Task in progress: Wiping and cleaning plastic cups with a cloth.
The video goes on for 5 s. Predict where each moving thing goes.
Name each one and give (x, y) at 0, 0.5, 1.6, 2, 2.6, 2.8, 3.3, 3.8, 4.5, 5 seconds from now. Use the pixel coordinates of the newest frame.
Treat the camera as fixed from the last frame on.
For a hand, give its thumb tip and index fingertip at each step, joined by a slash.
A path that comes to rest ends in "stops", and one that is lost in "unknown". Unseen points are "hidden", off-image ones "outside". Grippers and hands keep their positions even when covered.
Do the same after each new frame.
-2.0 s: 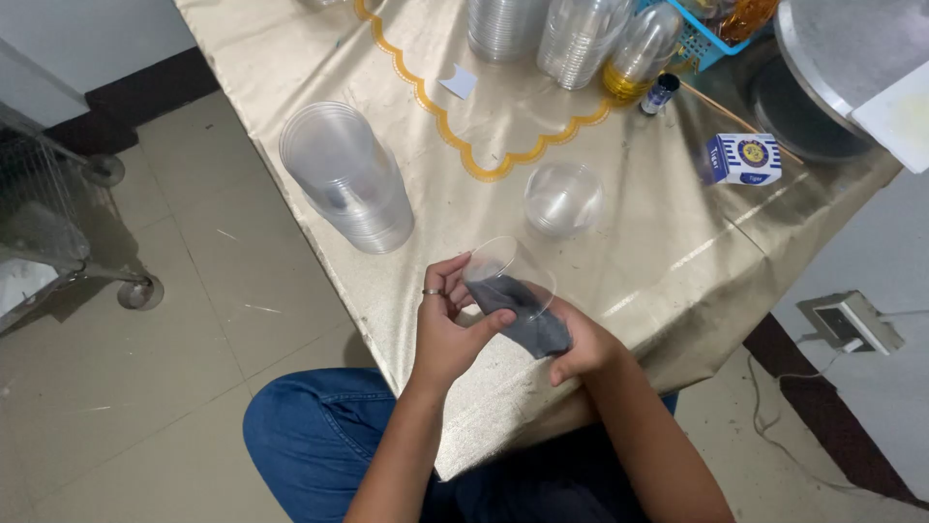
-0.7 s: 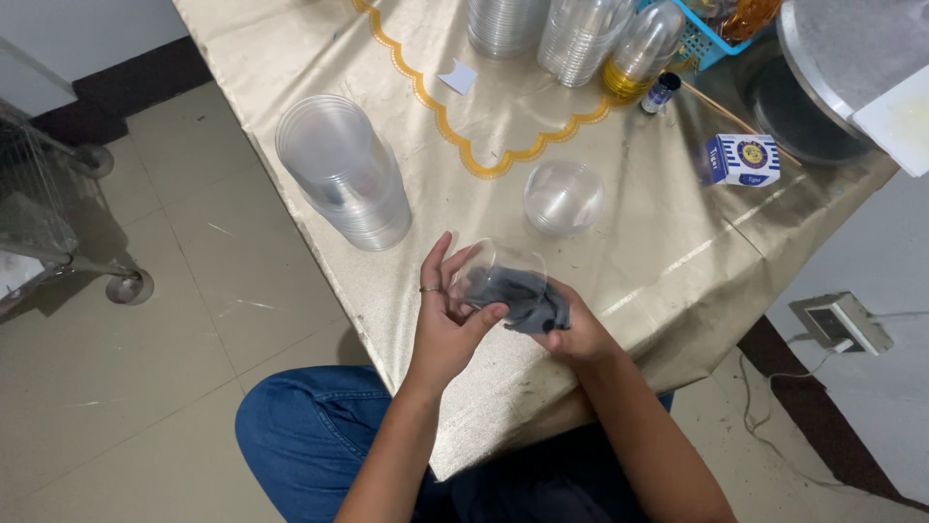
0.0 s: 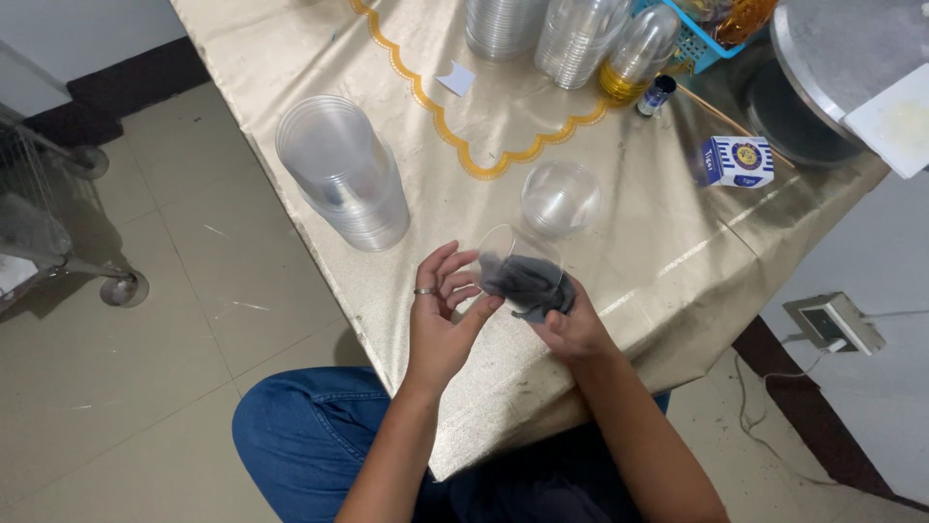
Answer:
dark gray cloth: (531, 285) (495, 321) (511, 316) (525, 331) (541, 246) (512, 267) (516, 284) (506, 319) (562, 261) (560, 249)
clear plastic cup: (517, 269) (492, 291) (496, 284) (446, 272) (489, 290) (486, 295) (470, 287) (475, 280) (585, 200) (577, 184)
left hand: (500, 303)/(451, 243) (494, 307)/(444, 242) (500, 312)/(474, 251) (466, 301)/(407, 238) (513, 323)/(473, 256) (506, 330)/(472, 263) (498, 310)/(435, 253) (490, 307)/(441, 258) (477, 311)/(461, 258) (481, 308)/(467, 258)
right hand: (554, 315)/(518, 264) (515, 371)/(477, 295) (566, 370)/(496, 287) (562, 352)/(508, 314) (567, 272)/(552, 244) (540, 298)/(513, 263) (506, 304)/(510, 275) (480, 323)/(504, 251) (563, 241)/(608, 188) (572, 204)/(600, 173)

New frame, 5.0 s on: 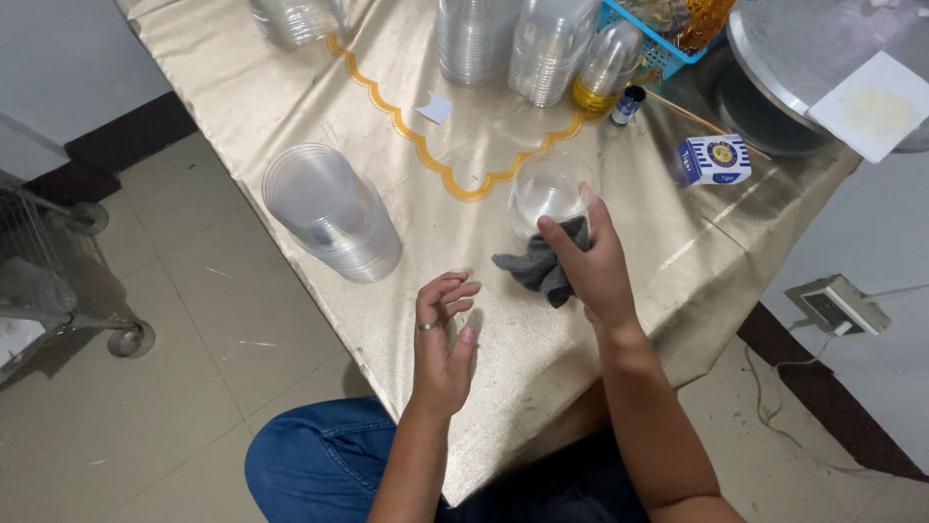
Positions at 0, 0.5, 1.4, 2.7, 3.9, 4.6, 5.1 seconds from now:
dark gray cloth: (544, 261) (549, 269) (523, 296) (373, 201) (364, 203) (394, 166) (535, 336)
clear plastic cup: (314, 192) (314, 192) (314, 192) (309, 161) (311, 184) (312, 134) (475, 304)
left hand: (472, 327)/(454, 279) (474, 321)/(460, 280) (477, 320)/(473, 290) (462, 308)/(444, 285) (341, 294)/(306, 249) (341, 297)/(313, 253) (446, 325)/(437, 276)
right hand: (550, 217)/(575, 185) (554, 242)/(611, 200) (516, 281)/(565, 212) (311, 221)/(346, 127) (312, 233)/(339, 149) (313, 208)/(363, 94) (515, 328)/(485, 289)

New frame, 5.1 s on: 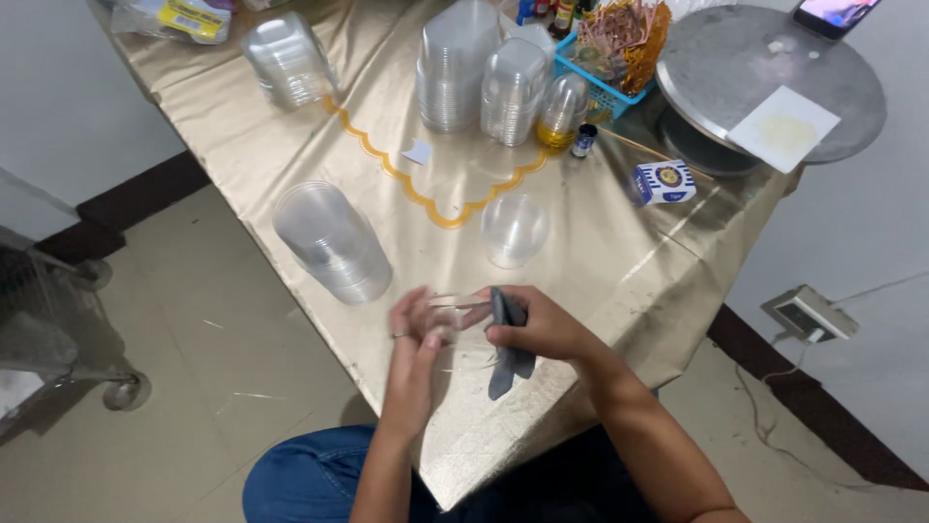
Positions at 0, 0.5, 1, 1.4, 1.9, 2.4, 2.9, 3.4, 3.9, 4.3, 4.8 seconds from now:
dark gray cloth: (509, 341) (547, 306) (478, 336) (464, 337) (489, 322) (443, 328) (435, 323) (451, 338) stops
clear plastic cup: (456, 315) (452, 335) (462, 328) (452, 329) (435, 322) (437, 326) (434, 330) (442, 338) stops
left hand: (430, 333)/(421, 292) (472, 353)/(432, 291) (472, 352)/(431, 300) (472, 353)/(422, 298) (453, 342)/(406, 298) (457, 350)/(407, 300) (447, 351)/(402, 303) (468, 372)/(418, 304) (470, 368)/(422, 302) (458, 361)/(426, 304) (459, 358)/(427, 304)
right hand: (490, 333)/(465, 304) (535, 293)/(547, 270) (519, 304)/(465, 306) (488, 334)/(468, 324) (502, 305)/(508, 298) (458, 350)/(447, 326) (431, 396)/(428, 362) (470, 352)/(453, 339) (455, 370)/(437, 348) (457, 405)/(445, 373) (452, 403)/(446, 374)

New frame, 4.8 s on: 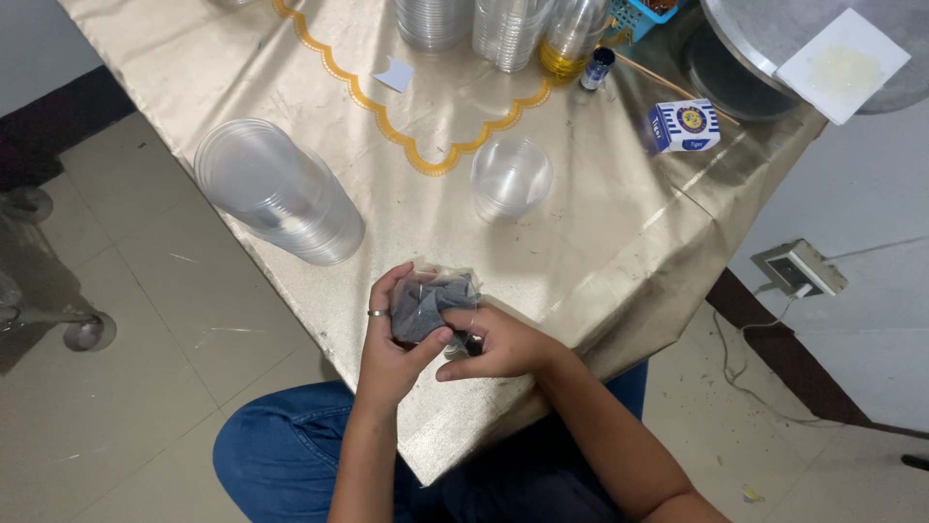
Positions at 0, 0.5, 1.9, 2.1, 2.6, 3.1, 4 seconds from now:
dark gray cloth: (433, 305) (435, 307) (455, 293) (453, 291) (444, 294) (434, 298) (453, 295)
clear plastic cup: (434, 301) (436, 302) (441, 285) (442, 280) (437, 283) (431, 287) (444, 292)
left hand: (450, 331)/(411, 266) (452, 333)/(413, 267) (447, 319)/(360, 262) (442, 313)/(361, 261) (434, 311)/(379, 262) (447, 316)/(396, 263) (447, 334)/(417, 273)
right hand: (442, 380)/(434, 345) (440, 376)/(438, 347) (514, 264)/(445, 278) (522, 267)/(451, 276) (487, 329)/(452, 298) (481, 371)/(426, 304) (456, 332)/(441, 297)

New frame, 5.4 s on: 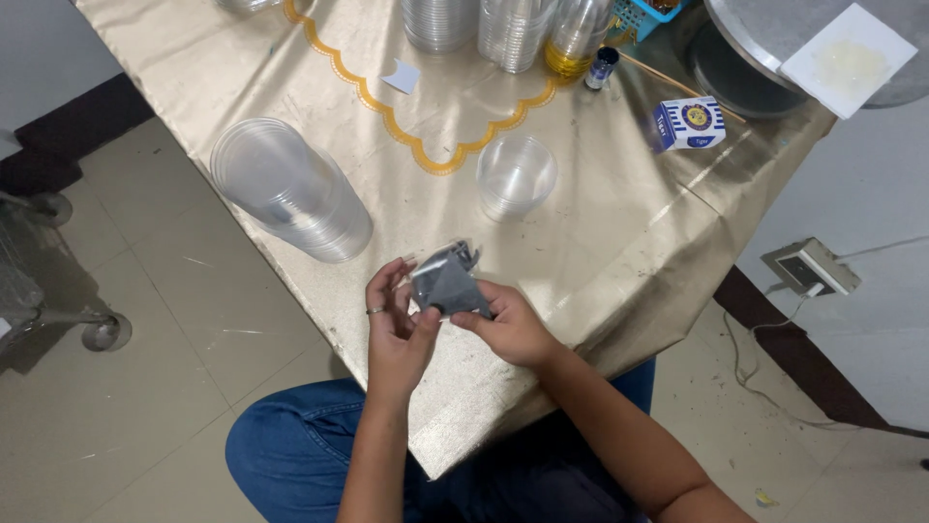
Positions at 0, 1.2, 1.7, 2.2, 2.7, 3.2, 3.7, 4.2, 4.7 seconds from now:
dark gray cloth: (450, 283) (434, 298) (440, 301) (463, 287) (464, 282) (442, 306) (452, 300) (467, 288) (460, 285)
clear plastic cup: (443, 279) (434, 292) (437, 294) (449, 274) (454, 271) (438, 299) (441, 290) (456, 275) (451, 282)
left hand: (438, 310)/(398, 262) (423, 320)/(385, 260) (451, 326)/(363, 264) (451, 315)/(361, 263) (444, 310)/(411, 259) (445, 319)/(396, 251) (450, 330)/(391, 253) (442, 315)/(398, 262) (432, 309)/(409, 264)
right hand: (455, 319)/(443, 300) (444, 393)/(425, 325) (475, 396)/(431, 324) (517, 332)/(456, 293) (497, 340)/(456, 279) (453, 392)/(428, 310) (508, 360)/(444, 304) (513, 344)/(462, 293) (430, 357)/(432, 284)

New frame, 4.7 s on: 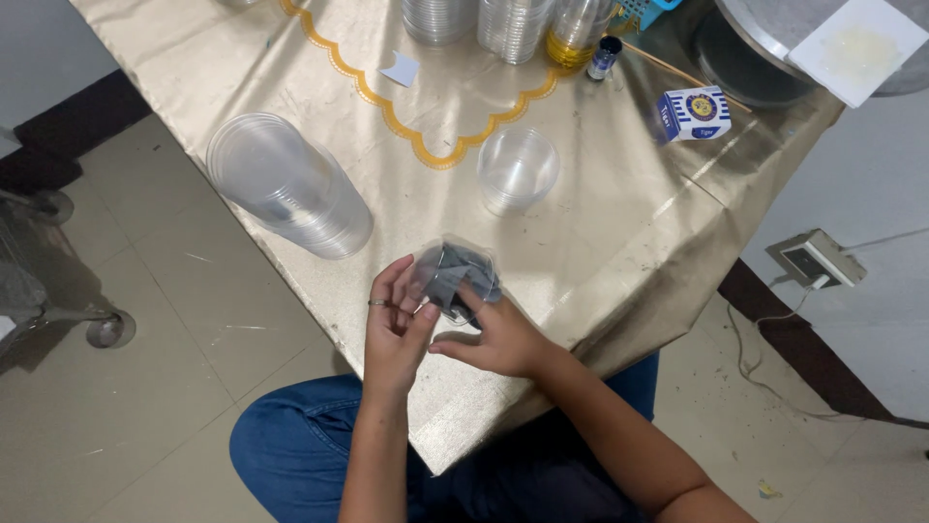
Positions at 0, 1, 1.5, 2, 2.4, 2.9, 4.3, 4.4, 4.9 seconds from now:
dark gray cloth: (462, 280) (463, 284) (461, 281) (447, 303) (458, 298) (473, 279) (487, 285) (491, 277) (435, 280)
clear plastic cup: (453, 278) (449, 272) (453, 274) (437, 292) (451, 285) (441, 279) (473, 273) (480, 266) (439, 280)
left hand: (434, 305)/(410, 259) (449, 314)/(384, 255) (444, 307)/(418, 259) (440, 314)/(410, 261) (436, 311)/(415, 258) (428, 302)/(407, 257) (463, 316)/(416, 251) (457, 317)/(409, 253) (436, 309)/(409, 259)
right hand: (432, 353)/(434, 279) (514, 353)/(470, 296) (466, 353)/(450, 283) (455, 389)/(430, 310) (527, 325)/(455, 269) (492, 288)/(485, 249) (490, 309)/(474, 266) (489, 300)/(483, 260) (429, 353)/(424, 299)

